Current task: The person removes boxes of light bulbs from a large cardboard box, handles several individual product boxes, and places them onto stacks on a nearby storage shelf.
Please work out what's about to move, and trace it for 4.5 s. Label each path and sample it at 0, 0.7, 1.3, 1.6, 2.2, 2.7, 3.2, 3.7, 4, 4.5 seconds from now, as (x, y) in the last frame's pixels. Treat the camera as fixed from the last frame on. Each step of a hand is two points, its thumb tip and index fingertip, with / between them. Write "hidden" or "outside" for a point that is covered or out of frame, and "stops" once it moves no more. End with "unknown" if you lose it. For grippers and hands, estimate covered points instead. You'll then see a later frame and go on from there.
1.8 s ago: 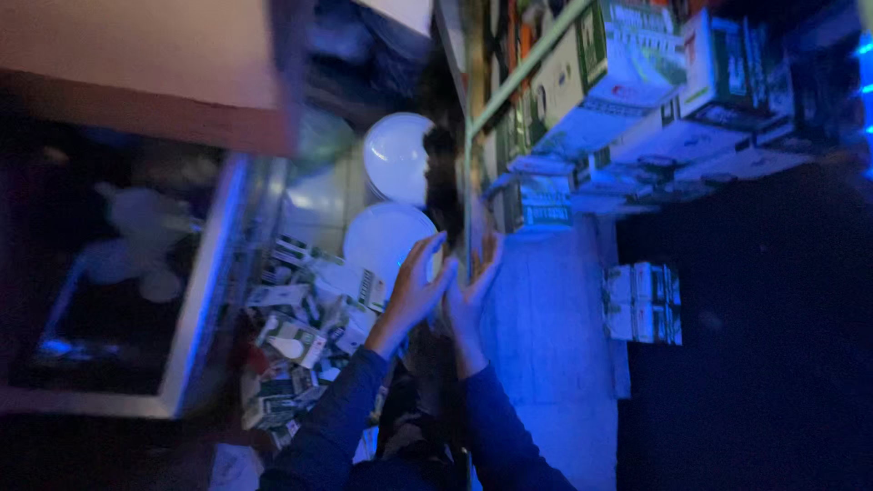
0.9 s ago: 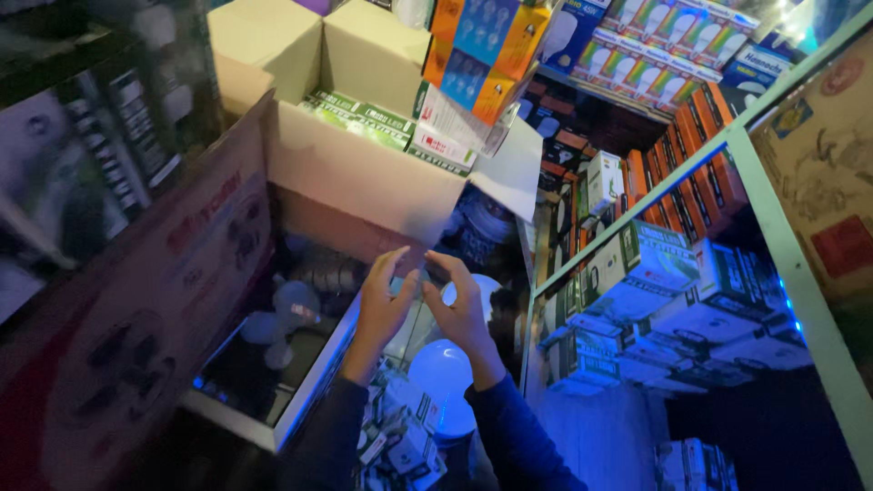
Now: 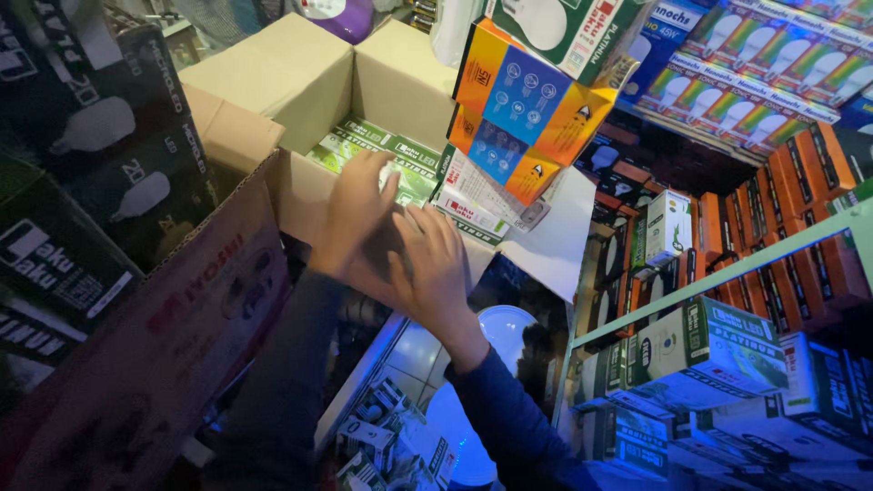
left hand: (395, 175)/(391, 156) (397, 198)/(371, 180) (396, 227)/(376, 219) (392, 229)/(379, 230) (390, 190)/(385, 189) (373, 156)/(371, 156) (305, 127)/(302, 117) (312, 153)/(315, 159) (319, 154)/(316, 155) (317, 150)/(317, 152)
right hand: (395, 256)/(401, 217) (387, 270)/(385, 219) (398, 254)/(401, 204) (400, 248)/(409, 199) (367, 144)/(368, 122) (378, 139)/(378, 127) (334, 158)/(321, 138) (340, 188)/(337, 180) (345, 188)/(344, 182) (347, 183)/(354, 187)

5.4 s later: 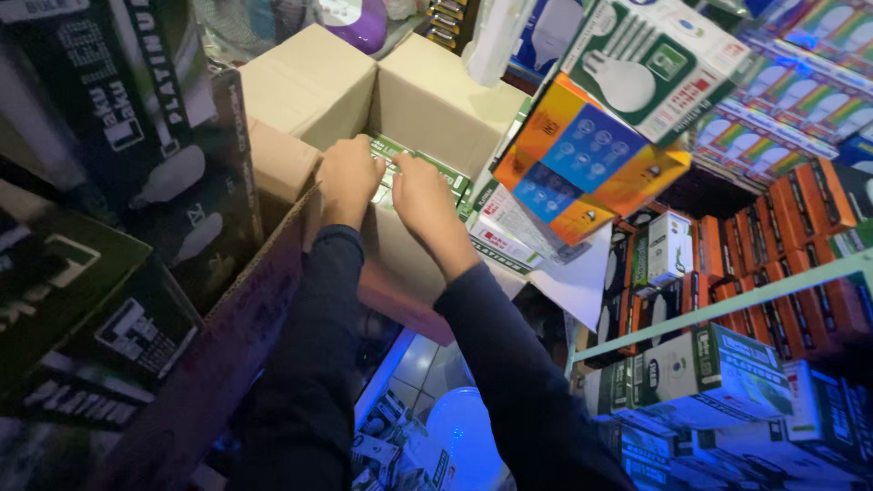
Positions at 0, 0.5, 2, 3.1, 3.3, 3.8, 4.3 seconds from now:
small green-and-white 5W LED bulb box: (655, 68) (655, 68) (652, 33) (758, 266) (752, 375) outside outside
green-and-white Laku LED Platinum bulb box: hidden hidden hidden (865, 109) (857, 214) (701, 393) (647, 477)
orange-and-blue Volto bulb box: (597, 150) (597, 150) (586, 115) (645, 339) (657, 429) outside outside
left hand: (382, 159)/(364, 154) (502, 106)/(507, 88) outside (714, 330)/(716, 143) (693, 426)/(700, 258) outside/(602, 443) outside
right hand: (395, 174)/(397, 160) (578, 220)/(605, 203) (734, 62)/outside outside (782, 462)/outside outside/(713, 483) outside

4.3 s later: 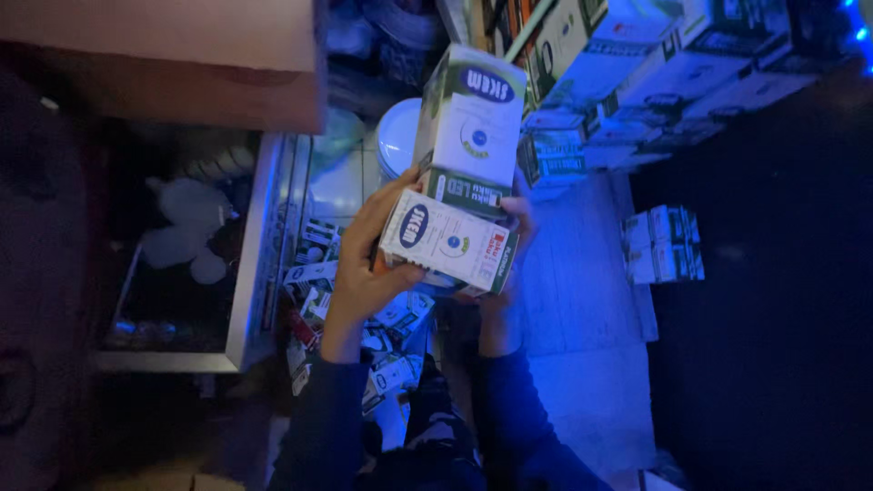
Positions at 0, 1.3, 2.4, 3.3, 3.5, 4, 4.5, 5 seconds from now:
small green-and-white 5W LED bulb box: (450, 243) (562, 262) (536, 234) (539, 236) (539, 235) (543, 235) (563, 234) (668, 215)
green-and-white Laku LED Platinum bulb box: (473, 130) (598, 238) (594, 242) (617, 205) (626, 197) hidden hidden hidden
orange-and-blue Volto bulb box: (439, 284) (548, 297) (537, 265) (542, 265) (542, 265) (545, 264) (555, 260) (545, 262)
left hand: (422, 273)/(414, 187) (549, 266)/(540, 240) (533, 245)/(508, 226) (538, 251)/(509, 229) (537, 250)/(508, 229) (541, 250)/(515, 227) (557, 245)/(534, 214) (512, 237)/(513, 234)
right hand: (498, 264)/(508, 202) (597, 276)/(614, 273) (567, 255)/(613, 225) (621, 226)/(646, 189) (640, 212)/(649, 176) (612, 204)/(634, 182) (566, 259)/(589, 238) (661, 225)/(705, 211)

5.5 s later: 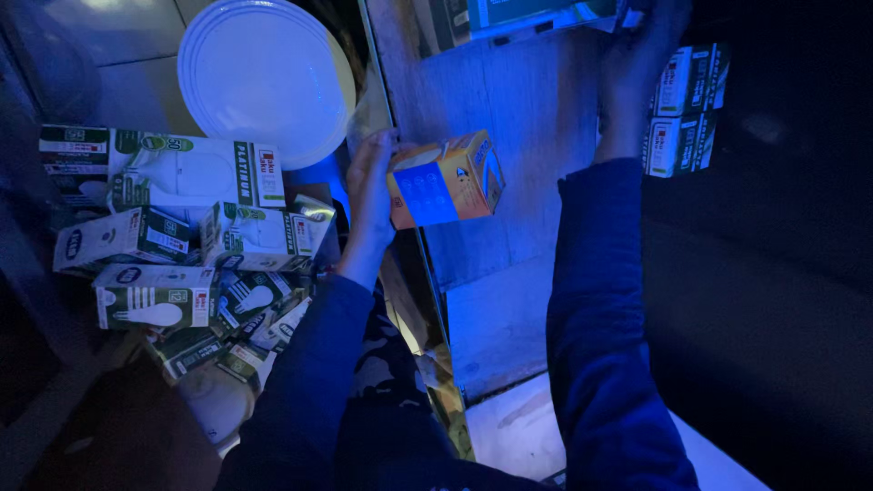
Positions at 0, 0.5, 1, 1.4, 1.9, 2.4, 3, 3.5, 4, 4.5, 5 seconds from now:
small green-and-white 5W LED bulb box: (621, 14) (587, 45) (459, 119) (450, 116) stops
green-and-white Laku LED Platinum bulb box: hidden hidden hidden hidden (540, 26) (514, 188) (501, 192) (494, 214) (481, 216) (503, 202) (492, 190)
orange-and-blue Volto bulb box: (443, 180) (442, 182) (411, 176) (419, 175) (421, 156) (406, 153) (409, 164) (421, 178) (591, 245) (516, 263) (496, 243)
left hand: (380, 140)/(395, 133) (380, 145)/(393, 138) (337, 151)/(359, 138) (349, 147)/(369, 137) (353, 129)/(381, 121) (345, 134)/(380, 121) (354, 147)/(388, 136) (358, 151)/(388, 136) (368, 150)/(397, 124) (478, 205)/(467, 169) (474, 204)/(455, 161)
right hand: (627, 33)/outside (577, 50)/(619, 12) (445, 123)/(496, 91) (512, 92)/(562, 61) (530, 32)/outside (475, 200)/(551, 187) (476, 194)/(541, 165) (466, 232)/(542, 181) (559, 291)/(677, 275) (493, 275)/(556, 266) (467, 249)/(538, 237)

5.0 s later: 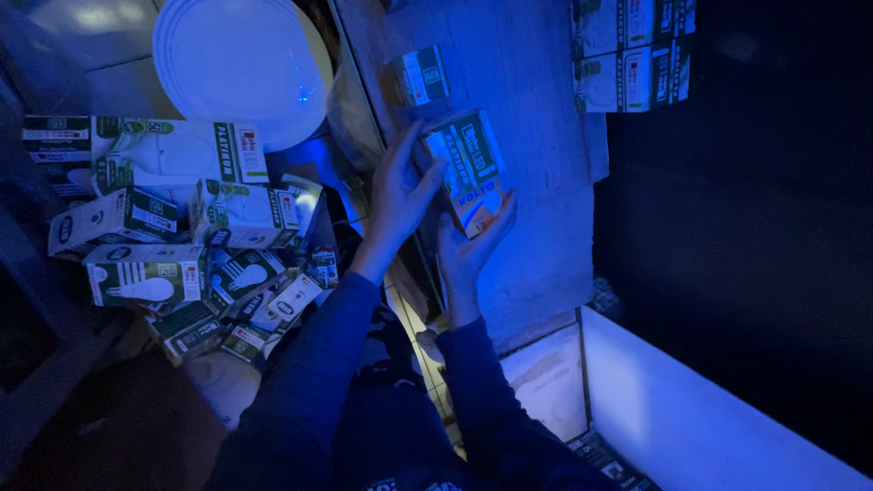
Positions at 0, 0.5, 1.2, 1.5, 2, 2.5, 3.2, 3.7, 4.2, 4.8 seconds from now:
green-and-white Laku LED Platinum bulb box: (461, 150) (431, 178) stops
orange-and-blue Volto bulb box: (476, 209) (456, 229) stops
left hand: (441, 165)/(418, 123) (418, 185)/(392, 144) (257, 242)/(244, 205) outside outside unknown
right hand: (444, 215)/(513, 196) (463, 229)/(534, 219) (249, 317)/(252, 245) outside unknown

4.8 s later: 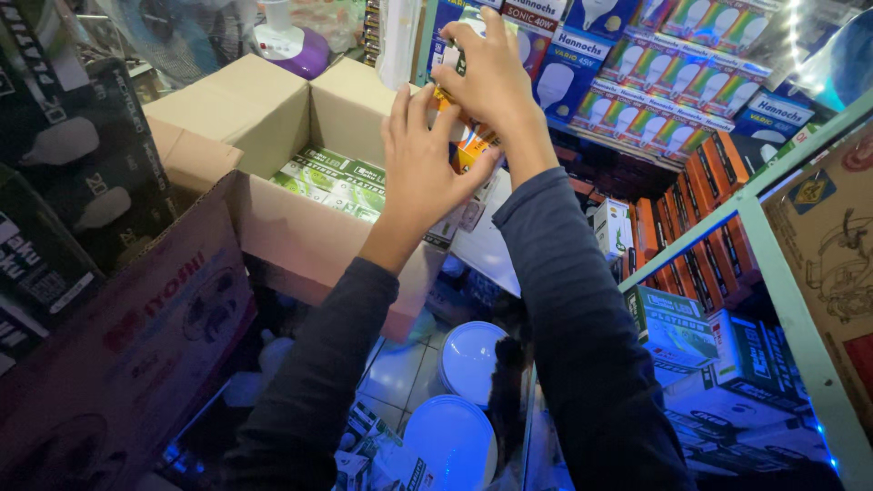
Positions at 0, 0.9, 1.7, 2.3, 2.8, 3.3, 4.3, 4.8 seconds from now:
large white-and-green Laku LED bulb box: (471, 52) outside (557, 177) (505, 407) outside outside outside (677, 490)
left hand: (494, 155)/(461, 104) (498, 173)/(403, 73) (481, 240)/(492, 189) outside/(471, 411) outside/(514, 484) outside outside outside
right hand: (439, 72)/(447, 32) (506, 53)/(528, 1) (598, 318)/(667, 241) outside/(580, 453) outside outside outside outside/(668, 459)

